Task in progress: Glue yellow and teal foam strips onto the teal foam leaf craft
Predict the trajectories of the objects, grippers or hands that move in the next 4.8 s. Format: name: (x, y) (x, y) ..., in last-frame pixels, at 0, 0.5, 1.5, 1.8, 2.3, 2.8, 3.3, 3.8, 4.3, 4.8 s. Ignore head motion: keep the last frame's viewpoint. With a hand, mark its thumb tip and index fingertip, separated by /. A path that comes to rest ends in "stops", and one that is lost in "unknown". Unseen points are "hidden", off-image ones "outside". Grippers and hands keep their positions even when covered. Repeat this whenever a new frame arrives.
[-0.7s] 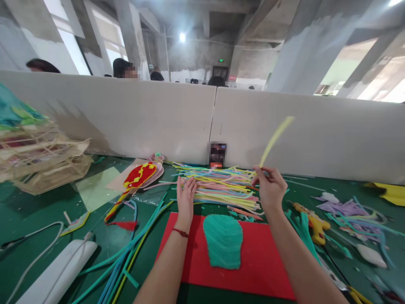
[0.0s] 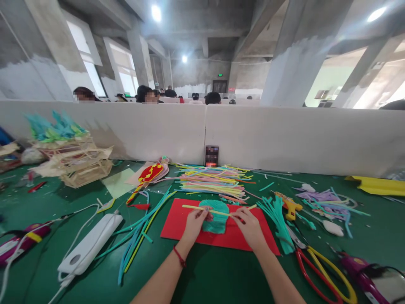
long yellow fuzzy strip: (219, 212) (215, 209) (235, 216) (238, 216) (248, 217) (254, 220) (259, 228) (269, 227) (266, 224) (265, 222)
left hand: (210, 209)/(212, 210) (206, 206)/(209, 208) (212, 212)/(212, 214) (215, 215)/(216, 218) (212, 211)/(213, 214) (210, 213)/(212, 217) (199, 215)/(202, 205) (195, 215)/(196, 204) (195, 218)/(196, 205) (195, 219)/(196, 206)
right hand: (232, 214)/(230, 218) (231, 214)/(224, 210) (229, 216)/(227, 215) (226, 219)/(223, 221) (227, 217)/(226, 220) (230, 218)/(229, 222) (237, 213)/(236, 216) (240, 213)/(240, 217) (238, 218)/(237, 214) (239, 217)/(234, 217)

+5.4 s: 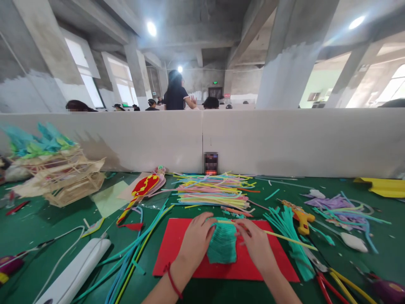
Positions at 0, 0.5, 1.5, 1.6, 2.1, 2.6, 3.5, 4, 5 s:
long yellow fuzzy strip: (265, 232) (251, 229) (235, 197) (231, 192) (258, 213) (263, 209) (246, 210) (243, 211) (271, 218)
left hand: (212, 226)/(218, 221) (210, 225)/(213, 227) (217, 217)/(217, 229) (223, 221)/(223, 231) (228, 236)/(227, 242) (232, 244)/(229, 249) (235, 247)/(233, 250) (239, 253)/(233, 257) (233, 233)/(234, 246)
right hand: (238, 223)/(234, 224) (234, 230)/(232, 235) (247, 225)/(245, 221) (243, 225)/(237, 222) (237, 225)/(234, 235) (238, 225)/(235, 234) (235, 227)/(234, 239) (233, 229)/(233, 242) (244, 225)/(239, 227)

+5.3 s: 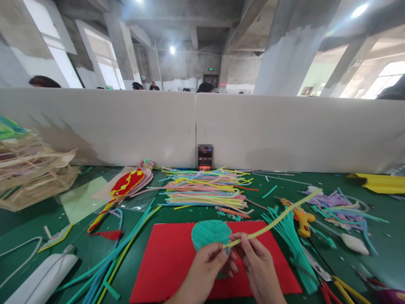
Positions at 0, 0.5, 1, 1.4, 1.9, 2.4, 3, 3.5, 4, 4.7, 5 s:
long yellow fuzzy strip: (272, 225) (292, 242) (270, 222) (262, 217) (264, 216) (274, 210) (237, 196) (240, 198) (232, 202) (227, 202) (232, 207)
bunch of teal fuzzy strips: (290, 242) (290, 242) (290, 242) (290, 242) (290, 242) (290, 242) (290, 242) (279, 218) (276, 218) stops
red and yellow scissors: (330, 283) (330, 283) (330, 283) (330, 283) (330, 283) (330, 283) (330, 283) (330, 283) (326, 279) (295, 258) (246, 254)
left hand: (231, 247)/(234, 261) (223, 238)/(225, 254) (224, 252)/(224, 275) (229, 254)/(232, 272) (232, 259)/(232, 274) (224, 243)/(225, 258) (218, 235)/(216, 244) stops
right hand: (241, 237)/(233, 238) (234, 241)/(226, 241) (238, 239)/(231, 248) (241, 239)/(237, 252) (240, 240)/(236, 252) (237, 238)/(232, 249) (259, 232)/(255, 224) (277, 220)/(275, 210) (338, 294)/(326, 272) (272, 246)/(278, 239) (233, 240)/(238, 249)

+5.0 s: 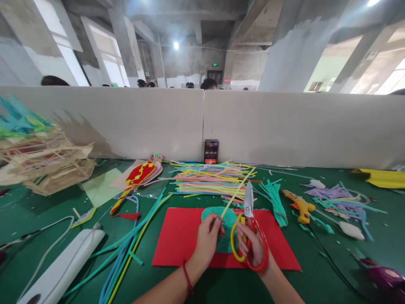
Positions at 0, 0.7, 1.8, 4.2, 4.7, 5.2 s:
long yellow fuzzy strip: (236, 193) (264, 191) (263, 195) (252, 208) stops
left hand: (222, 216)/(222, 225) (233, 229)/(233, 236) (232, 227)/(230, 231) (219, 202)/(217, 212) (216, 204)/(216, 214) (215, 205)/(216, 212)

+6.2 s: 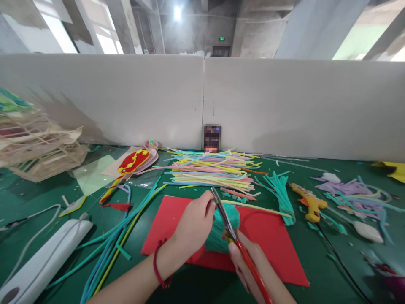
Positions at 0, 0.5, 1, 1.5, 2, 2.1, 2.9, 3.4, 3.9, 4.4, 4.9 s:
long yellow fuzzy strip: (253, 206) (254, 205) (255, 216) (226, 200) stops
red and yellow scissors: hidden hidden (248, 230) (244, 211) (259, 211) (260, 214) stops
tiny yellow fuzzy piece: hidden hidden (213, 199) hidden hidden hidden (203, 205) (204, 206) (215, 216) (216, 216) (227, 207)
left hand: (213, 201)/(213, 211) (215, 204)/(214, 214) (214, 199)/(214, 211) (219, 223)/(226, 216) (217, 225)/(225, 217) (218, 225)/(226, 218) (200, 204)/(204, 210) (202, 206)/(208, 208) (213, 216)/(217, 220) (215, 218)/(219, 222) (205, 211)/(209, 204)

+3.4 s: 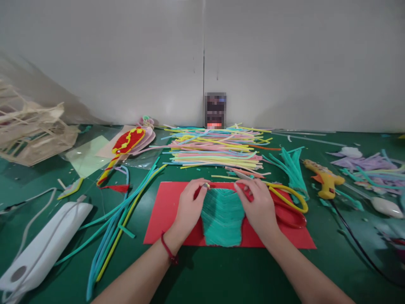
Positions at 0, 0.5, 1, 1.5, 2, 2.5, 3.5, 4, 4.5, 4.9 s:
tiny yellow fuzzy piece: (207, 186) (219, 196) (221, 196) (232, 186) (224, 187) (222, 188) stops
left hand: (205, 185)/(211, 187) (217, 195)/(221, 200) (219, 197)/(224, 201) (208, 190)/(213, 183) (210, 194)/(217, 186) (214, 197)/(221, 188) (215, 197)/(222, 188) (200, 186)/(210, 180) stops
right hand: (237, 187)/(235, 186) (225, 198)/(223, 197) (226, 197)/(224, 198) (233, 187)/(233, 189) (224, 188)/(224, 190) (223, 188)/(223, 190) (224, 187)/(223, 189) (226, 184)/(224, 186) (223, 188)/(221, 191) (222, 186)/(220, 189)

